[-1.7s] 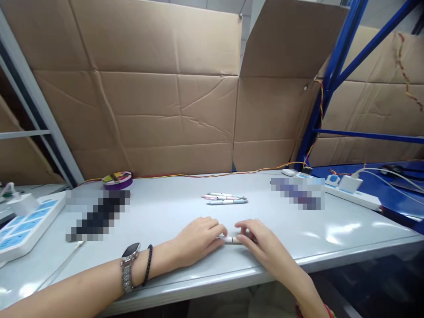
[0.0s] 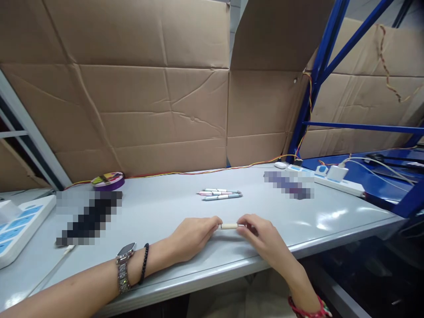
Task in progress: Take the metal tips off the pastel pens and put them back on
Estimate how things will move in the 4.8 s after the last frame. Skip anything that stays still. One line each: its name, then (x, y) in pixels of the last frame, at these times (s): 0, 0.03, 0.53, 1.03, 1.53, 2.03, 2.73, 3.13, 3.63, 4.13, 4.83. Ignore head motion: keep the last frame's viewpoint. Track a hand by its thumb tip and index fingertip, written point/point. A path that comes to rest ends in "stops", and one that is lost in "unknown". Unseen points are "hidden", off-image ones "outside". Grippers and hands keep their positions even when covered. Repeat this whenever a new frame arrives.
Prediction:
cream pastel pen: (216, 226) (216, 226) (216, 225) (204, 230) (201, 230) (202, 228) (192, 217) stops
blue pastel pen: (222, 197) (222, 197) (222, 197) (222, 197) (222, 197) (222, 197) (223, 193) (216, 240) (212, 230) (207, 231) (202, 234)
metal pen tip: (240, 226) (240, 226) (243, 225) (236, 232) (247, 218) (253, 216) (260, 214) stops
metal pen tip: (240, 195) (240, 195) (240, 195) (240, 195) (240, 195) (240, 195) hidden hidden (233, 231) (229, 233) (231, 240)
left hand: (216, 226)/(220, 230) (216, 226)/(219, 230) (214, 225)/(218, 229) (228, 233)/(219, 241) (220, 232)/(206, 238) (226, 230)/(222, 225) (212, 205)/(212, 197) (227, 241)/(224, 232) (218, 229)/(215, 237) (222, 234)/(211, 239) (222, 240)/(202, 246)
right hand: (238, 226)/(240, 232) (239, 224)/(241, 236) (244, 226)/(240, 226) (238, 235)/(234, 233) (248, 220)/(247, 221) (254, 206)/(267, 217) (241, 191)/(240, 195) (241, 235)/(245, 250) (232, 230)/(239, 243) (231, 232)/(234, 245) (232, 242)/(229, 248)

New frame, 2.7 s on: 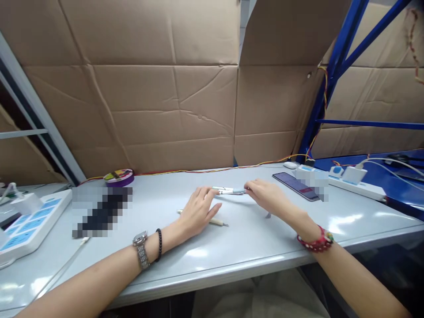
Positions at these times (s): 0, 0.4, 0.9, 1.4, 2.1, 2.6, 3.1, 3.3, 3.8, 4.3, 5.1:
blue pastel pen: (231, 192) (224, 238) (220, 229) (214, 230) (210, 232) (209, 233) (205, 224) (205, 221) (206, 223) (208, 219) (201, 215)
pink pastel pen: (223, 192) (223, 192) (223, 192) (223, 192) (223, 192) (223, 192) (223, 192) (223, 192) (223, 192) (223, 192) (230, 206)
metal pen tip: hidden hidden (242, 231) (237, 232) (240, 239) (244, 242) (258, 229) (263, 225) (276, 213) stops
left hand: (220, 203)/(220, 196) (235, 240)/(232, 231) (226, 228)/(223, 235) (230, 233)/(218, 237) (230, 239)/(209, 244) (230, 240)/(209, 245) (222, 225)/(204, 230) (217, 213)/(208, 225) (222, 223)/(214, 222) (217, 222)/(214, 216) (226, 229)/(226, 213)
right hand: (249, 191)/(248, 195) (251, 235)/(255, 251) (240, 229)/(248, 243) (239, 231)/(242, 245) (241, 242)/(238, 247) (247, 243)/(246, 253) unknown

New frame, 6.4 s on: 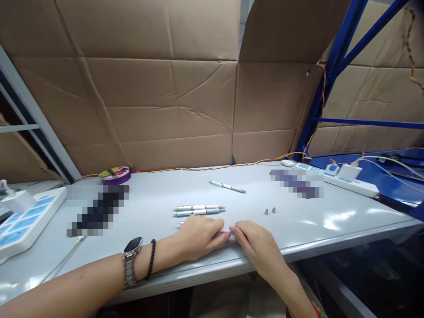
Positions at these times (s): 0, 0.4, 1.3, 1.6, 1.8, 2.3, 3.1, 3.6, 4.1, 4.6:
pink pastel pen: (207, 229) (205, 230) (206, 229) (205, 229) (205, 229) (201, 220) (205, 212) (203, 214) stops
green pastel pen: (227, 186) (227, 186) (227, 186) (227, 186) (227, 186) (227, 186) (227, 186) (227, 186) (227, 173) (212, 229)
metal pen tip: hidden (233, 236) (232, 233) (236, 235) (234, 236) (266, 221) (275, 213) (280, 208) stops
left hand: (227, 234)/(214, 237) (225, 240)/(211, 241) (226, 236)/(211, 240) (227, 234)/(209, 241) (227, 236)/(208, 242) (219, 223)/(206, 232) (219, 214)/(219, 216) (214, 215)/(220, 212) (220, 215)/(221, 199) (228, 236)/(218, 235)
right hand: (234, 226)/(240, 243) (236, 237)/(234, 241) (236, 232)/(234, 240) (238, 234)/(234, 239) (237, 237)/(234, 240) (269, 218)/(269, 233) (274, 200)/(281, 215) (261, 183)/(267, 191) (242, 175)/(246, 183) (238, 222)/(240, 239)

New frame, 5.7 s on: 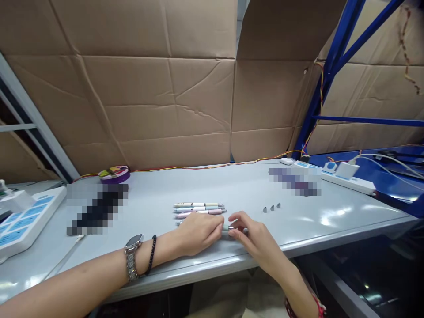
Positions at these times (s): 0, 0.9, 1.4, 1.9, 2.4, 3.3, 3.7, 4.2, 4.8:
green pastel pen: (207, 229) (205, 229) (205, 228) (205, 229) (205, 229) (203, 230) (202, 216) stops
metal pen tip: (231, 229) (232, 231) (233, 233) (232, 233) (235, 234) (236, 234) (249, 222) (253, 220) (263, 197)
left hand: (221, 225)/(216, 233) (226, 237)/(213, 239) (226, 235)/(213, 238) (226, 236)/(215, 239) (228, 235)/(211, 239) (225, 236)/(207, 242) (220, 217)/(215, 217) (218, 216)/(218, 214) (223, 225)/(224, 221)
right hand: (232, 228)/(230, 228) (234, 232)/(227, 216) (238, 234)/(229, 228) (234, 236)/(228, 232) (236, 235)/(233, 236) (239, 236)/(237, 238) (249, 227)/(249, 225) (254, 227)/(255, 223) (268, 195)/(263, 199)

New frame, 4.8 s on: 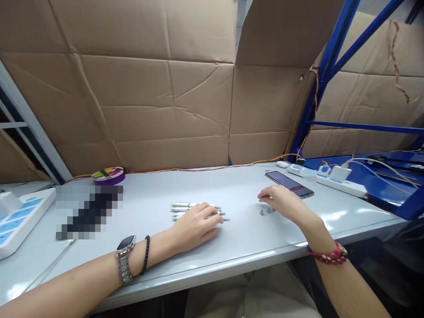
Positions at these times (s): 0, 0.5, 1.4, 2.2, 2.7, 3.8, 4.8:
green pastel pen: (200, 219) (201, 219) (201, 217) (212, 223) (210, 223) (207, 228) (215, 230)
metal pen tip: (262, 212) (262, 212) (262, 212) (255, 216) (252, 219) (232, 228) (238, 230)
left hand: (220, 228)/(221, 225) (217, 225)/(220, 225) (213, 219)/(214, 215) (222, 225)/(213, 229) (218, 226)/(216, 225) (219, 230)/(215, 233) (223, 237)/(224, 232)
right hand: (265, 198)/(260, 202) (268, 204)/(265, 208) (264, 208)/(261, 203) (260, 214)/(258, 215) (254, 220)/(249, 219) (231, 230)/(231, 230) (230, 233)/(228, 226)

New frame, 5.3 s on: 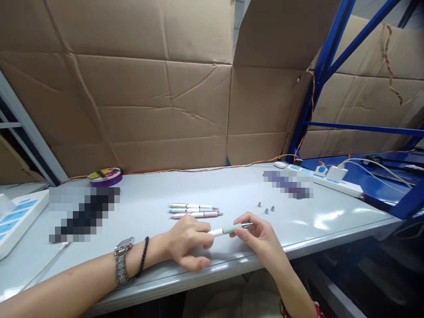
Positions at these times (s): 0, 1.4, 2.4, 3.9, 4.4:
pink pastel pen: (197, 215) (197, 215) (197, 215) (199, 215) (206, 218)
green pastel pen: (220, 231) (219, 233) (226, 238) (241, 202) (238, 203)
metal pen tip: (247, 224) (247, 226) (255, 233) hidden (249, 219)
left hand: (210, 264)/(204, 254) (218, 243)/(203, 252) (219, 264)/(211, 258) (205, 212)/(206, 211) (212, 218)/(206, 219)
right hand: (234, 226)/(236, 228) (246, 216)/(249, 238) (235, 239)/(232, 232) (252, 214)/(243, 206) (266, 212)/(262, 211)

